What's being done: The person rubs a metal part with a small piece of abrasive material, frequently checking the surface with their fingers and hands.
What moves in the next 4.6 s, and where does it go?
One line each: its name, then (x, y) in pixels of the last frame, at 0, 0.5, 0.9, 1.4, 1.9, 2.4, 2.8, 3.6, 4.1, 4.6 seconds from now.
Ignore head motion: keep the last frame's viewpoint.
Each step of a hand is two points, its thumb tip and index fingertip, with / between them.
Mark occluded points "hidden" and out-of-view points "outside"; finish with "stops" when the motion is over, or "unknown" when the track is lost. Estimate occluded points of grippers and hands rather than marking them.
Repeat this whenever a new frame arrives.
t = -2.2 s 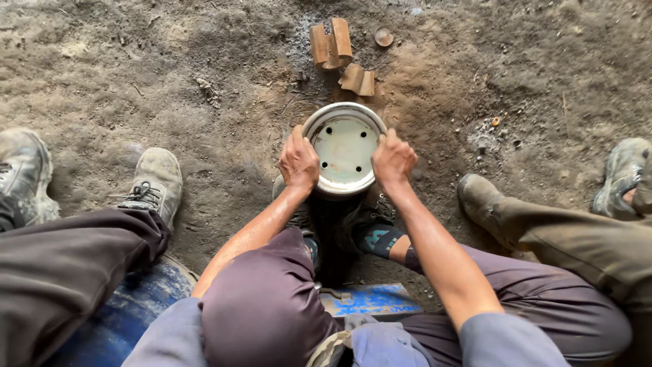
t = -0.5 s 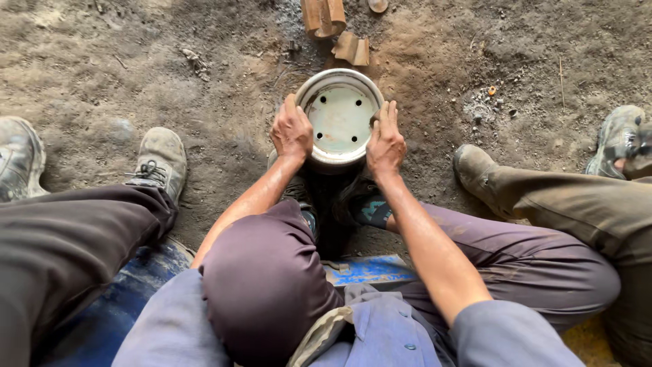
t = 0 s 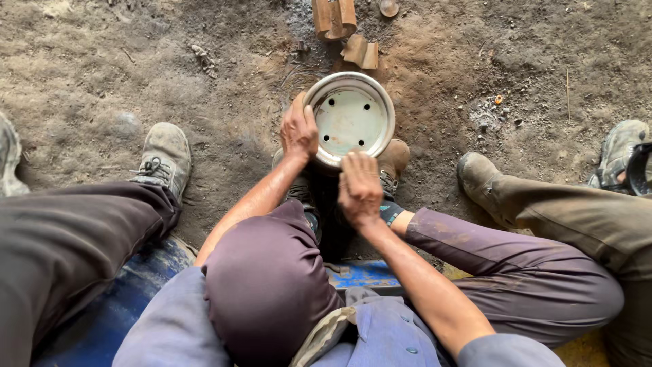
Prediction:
small brown abrasive piece: hidden (320, 160) (310, 99) (309, 96) (335, 84) (361, 73) (361, 76) (368, 83) (313, 96) (348, 78)
left hand: (305, 104)/(303, 92) (283, 95)/(311, 88) (274, 98)/(310, 91) (278, 99)/(308, 92) (275, 102)/(305, 91) (312, 105)/(303, 91) stops
right hand: (345, 171)/(347, 154) (320, 172)/(321, 151) (306, 106)/(313, 87) (307, 95)/(309, 82) (302, 120)/(290, 98) (367, 81)/(361, 65) (360, 79)/(363, 59) (370, 84)/(369, 75) (322, 90)/(315, 86) (354, 81)/(342, 69)

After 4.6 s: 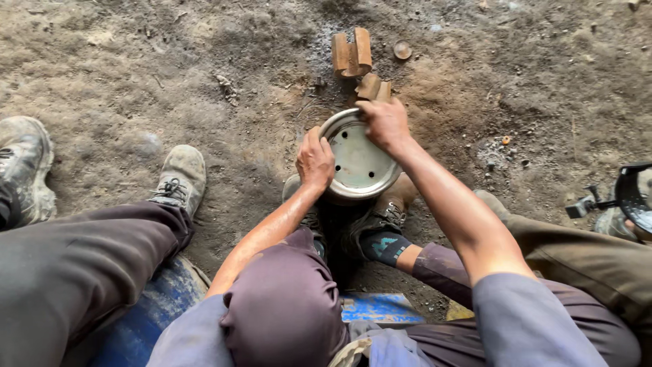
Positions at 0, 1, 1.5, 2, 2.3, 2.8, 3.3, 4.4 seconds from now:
flanged metal cylinder: (359, 156) (356, 153) (352, 152) (360, 140) (352, 133) (360, 138) (357, 147) (370, 129)
small brown abrasive piece: (363, 115) hidden hidden hidden hidden hidden hidden (399, 163)
left hand: (324, 138)/(318, 127) (324, 135)/(321, 124) (325, 132)/(318, 121) (319, 104)/(287, 94) (339, 97)/(310, 79) (321, 131)/(304, 119) (301, 134)/(316, 123) (392, 127)/(374, 113)
right hand: (368, 118)/(357, 107) (389, 165)/(398, 160) (389, 142)/(397, 137) (394, 155)/(408, 147) (385, 146)/(394, 144) (396, 160)/(394, 158) (397, 168)/(399, 152) (411, 148)/(406, 152)

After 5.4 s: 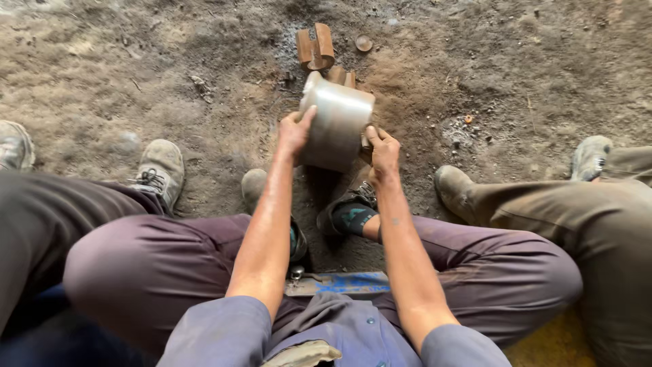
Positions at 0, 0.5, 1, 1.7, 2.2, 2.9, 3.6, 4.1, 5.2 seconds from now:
flanged metal cylinder: (335, 124) (344, 130) (346, 133) (340, 143) stops
small brown abrasive piece: (367, 144) (372, 145) (370, 156) (354, 150) (361, 121) (366, 131) (364, 118) (360, 148) (358, 122)
left hand: (318, 107)/(316, 111) (323, 87)/(306, 106) (334, 101)/(322, 100) (322, 111)/(310, 124) (320, 104)/(317, 129) (321, 104)/(311, 124) (324, 104)/(313, 127) (319, 101)/(315, 122) (314, 94)/(315, 125)
right hand: (372, 124)/(365, 125) (368, 141)/(371, 140) (365, 152)/(370, 146) (353, 157)/(358, 141) (360, 115)/(360, 113) (370, 129)/(371, 119) (365, 115)/(367, 107) (362, 155)/(360, 144) (360, 117)/(355, 109)

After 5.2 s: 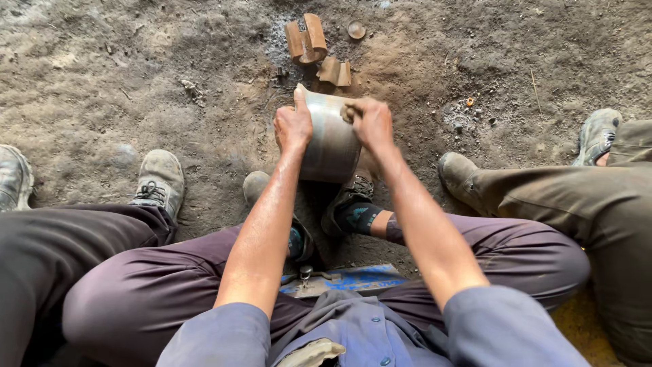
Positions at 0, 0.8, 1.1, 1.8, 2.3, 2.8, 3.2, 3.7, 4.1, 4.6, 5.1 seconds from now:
flanged metal cylinder: (330, 136) (328, 134) (327, 132) (328, 127) (331, 135) (332, 137) (330, 143) (329, 148) (328, 150) (320, 143) (321, 150)
small brown abrasive piece: (348, 113) (331, 149) (330, 97) (329, 89) (326, 118) (335, 147) (345, 115) (344, 139) (343, 148) (332, 149) (355, 125)
left hand: (300, 86)/(303, 119) (287, 92)/(303, 118) (282, 95)/(304, 119) (279, 97)/(300, 115) (283, 98)/(303, 122) (296, 104)/(304, 125) (304, 122)/(303, 131) (306, 134)/(303, 140) (310, 127)/(312, 135) (306, 131)/(304, 140) (302, 127)/(293, 138)
right hand: (349, 107)/(344, 99) (338, 153)/(331, 139) (325, 96)/(327, 91) (323, 86)/(328, 84) (329, 121)/(326, 115) (339, 151)/(338, 137) (344, 114)/(342, 110) (348, 144)/(345, 135) (345, 154)/(346, 136) (337, 156)/(334, 140) (356, 127)/(354, 120)

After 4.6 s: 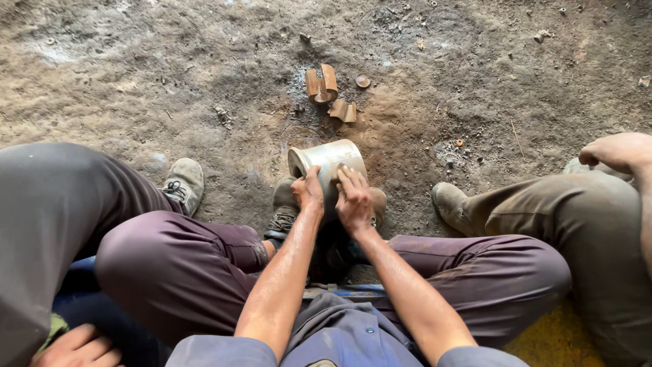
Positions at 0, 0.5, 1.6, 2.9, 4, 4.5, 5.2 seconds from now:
small brown abrasive piece: (337, 178) (358, 162) (345, 164) (352, 154) (354, 153) (341, 164) (336, 170)
left hand: (317, 166)/(314, 176) (314, 163)/(305, 174) (308, 167)/(308, 176) (313, 156)/(310, 158) (319, 147)/(312, 156) (316, 145)/(311, 158) (313, 146)/(311, 163)
right hand: (341, 185)/(340, 171) (358, 163)/(357, 159) (354, 171)/(345, 157) (352, 152)/(354, 147) (354, 151)/(356, 153) (348, 169)/(340, 167) (342, 170)/(336, 164)

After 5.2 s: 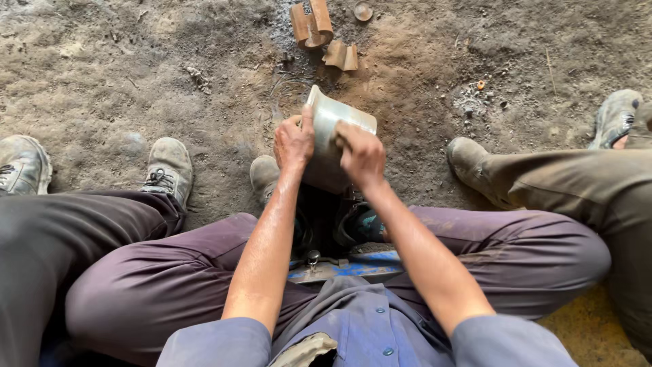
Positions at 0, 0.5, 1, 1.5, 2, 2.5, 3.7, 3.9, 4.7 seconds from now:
small brown abrasive piece: (339, 137) (331, 154) (318, 117) (321, 99) (319, 92) (336, 107) (355, 114) (350, 147) (360, 109)
left hand: (307, 105)/(308, 122) (302, 104)/(309, 130) (291, 104)/(306, 135) (295, 107)/(305, 133) (295, 108)/(303, 135) (290, 106)/(302, 134) (290, 98)/(303, 130) stops
right hand: (346, 137)/(338, 129) (336, 154)/(330, 137) (314, 119)/(314, 106) (317, 97)/(317, 90) (315, 90)/(317, 87) (337, 107)/(337, 106) (356, 113)/(358, 109) (352, 152)/(358, 135) (368, 104)/(366, 111)

